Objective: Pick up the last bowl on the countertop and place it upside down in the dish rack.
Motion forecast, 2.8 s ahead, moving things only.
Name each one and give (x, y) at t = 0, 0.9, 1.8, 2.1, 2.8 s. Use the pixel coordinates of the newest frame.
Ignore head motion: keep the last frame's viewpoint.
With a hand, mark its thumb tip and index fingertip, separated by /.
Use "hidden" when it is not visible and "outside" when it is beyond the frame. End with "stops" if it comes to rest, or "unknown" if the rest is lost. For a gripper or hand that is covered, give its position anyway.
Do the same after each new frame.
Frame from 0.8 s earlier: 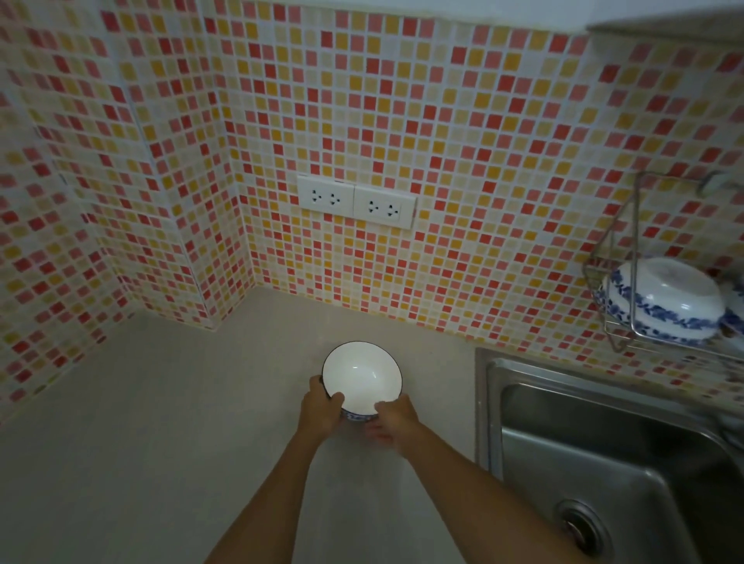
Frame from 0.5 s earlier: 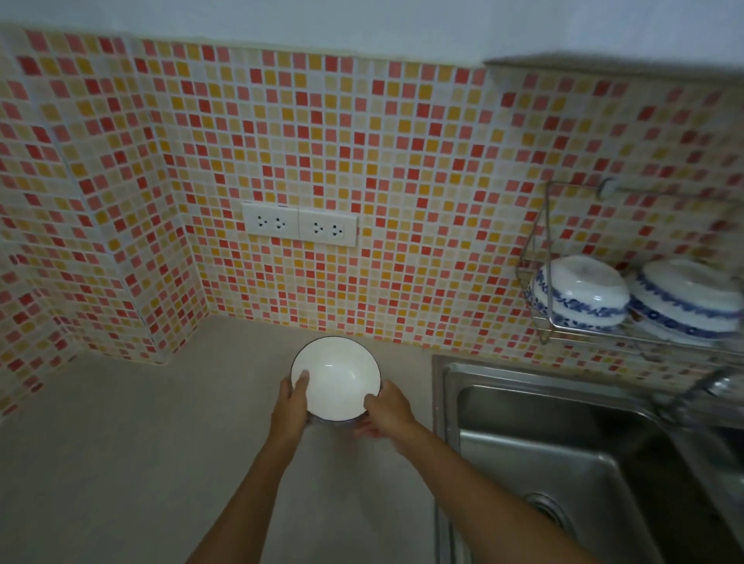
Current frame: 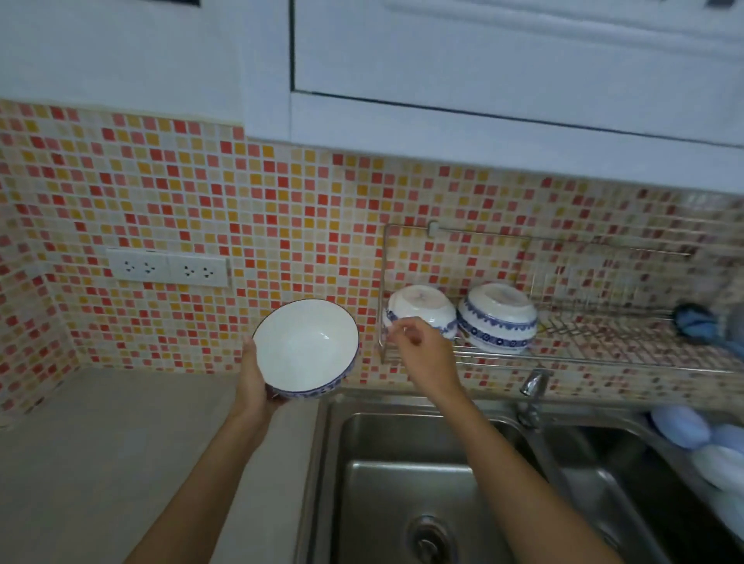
white bowl with blue pattern: (306, 348) (465, 245) (436, 301) (435, 304) (441, 305)
left hand: (248, 334)/(278, 331) (473, 235)/(442, 202) (448, 344)/(446, 298) (448, 344)/(449, 303) (454, 334)/(439, 295)
right hand: (393, 326)/(390, 328) (495, 352)/(490, 361) (495, 354)/(486, 351) (496, 354)/(486, 352) (498, 343)/(513, 315)

